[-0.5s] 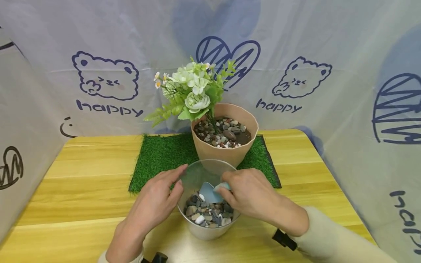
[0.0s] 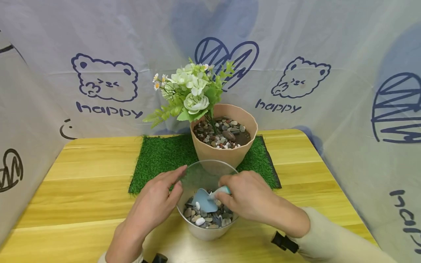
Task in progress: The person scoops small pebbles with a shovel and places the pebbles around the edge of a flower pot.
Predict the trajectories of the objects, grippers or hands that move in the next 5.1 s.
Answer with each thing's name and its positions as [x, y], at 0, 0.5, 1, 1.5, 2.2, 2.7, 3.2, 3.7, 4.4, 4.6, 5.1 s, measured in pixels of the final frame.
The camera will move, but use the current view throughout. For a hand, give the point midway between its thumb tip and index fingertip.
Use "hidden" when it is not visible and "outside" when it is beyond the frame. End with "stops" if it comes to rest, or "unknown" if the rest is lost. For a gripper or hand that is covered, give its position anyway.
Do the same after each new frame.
small light blue shovel: [209, 199] [209, 201] [208, 201] [206, 202] [205, 204] [211, 205] [216, 203] [220, 204] [222, 197] [223, 196] [237, 173]
right hand: [217, 190] [215, 191] [216, 190] [215, 189] [216, 192] [225, 192] [232, 188] [241, 186] [246, 180] [248, 179] [263, 161]

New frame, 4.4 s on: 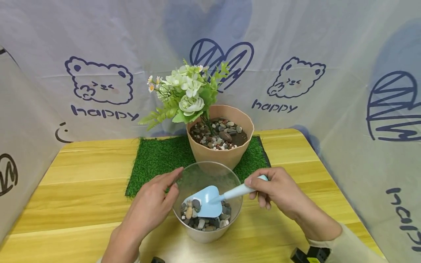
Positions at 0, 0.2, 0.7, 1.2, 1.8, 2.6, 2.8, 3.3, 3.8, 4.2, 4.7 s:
small light blue shovel: [219, 199] [220, 198] [233, 174] [260, 123] [261, 116] [256, 121] [252, 126] [214, 188] [209, 187] [205, 190] [203, 198]
right hand: [242, 181] [244, 179] [259, 162] [279, 118] [274, 111] [268, 119] [269, 121] [226, 178] [216, 188] [213, 188] [209, 189]

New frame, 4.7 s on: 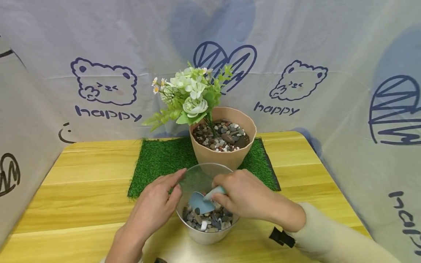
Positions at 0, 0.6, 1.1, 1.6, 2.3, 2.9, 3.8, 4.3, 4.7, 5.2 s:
small light blue shovel: [205, 199] [206, 202] [206, 205] [207, 206] [210, 209] [215, 210] [218, 206] [223, 196] [244, 157] [270, 127]
right hand: [211, 190] [213, 190] [212, 192] [217, 192] [226, 192] [234, 191] [241, 186] [248, 178] [272, 148] [287, 121]

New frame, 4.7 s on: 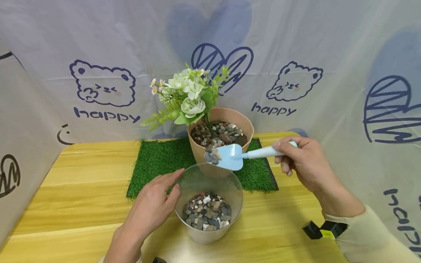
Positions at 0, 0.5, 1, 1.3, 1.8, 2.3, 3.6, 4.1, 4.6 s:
small light blue shovel: [241, 156] [267, 127] [271, 127] [270, 126] [243, 146] [216, 186] [217, 200] [214, 203] [211, 204]
right hand: [269, 147] [283, 121] [285, 121] [284, 120] [263, 136] [223, 186] [221, 187] stops

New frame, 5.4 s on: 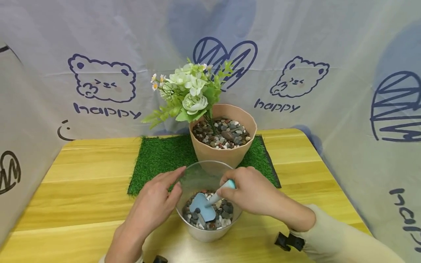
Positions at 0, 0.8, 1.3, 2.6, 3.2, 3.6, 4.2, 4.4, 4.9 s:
small light blue shovel: [208, 204] [212, 211] [214, 209] [220, 192] [233, 180] [256, 140] [271, 124] [272, 124] [274, 122]
right hand: [217, 189] [220, 196] [227, 190] [242, 173] [256, 162] [282, 131] [287, 117] stops

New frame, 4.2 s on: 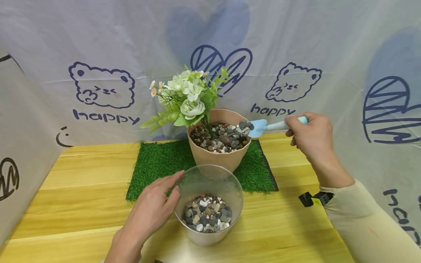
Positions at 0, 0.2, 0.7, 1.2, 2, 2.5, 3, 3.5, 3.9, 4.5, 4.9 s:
small light blue shovel: [267, 128] [268, 128] [270, 126] [265, 127] [218, 188] [217, 192] [205, 198] [204, 201] stops
right hand: [282, 121] [282, 121] [284, 120] [279, 123] [226, 180] [222, 187] [211, 188] [210, 189] [208, 191] [210, 192] [216, 189]

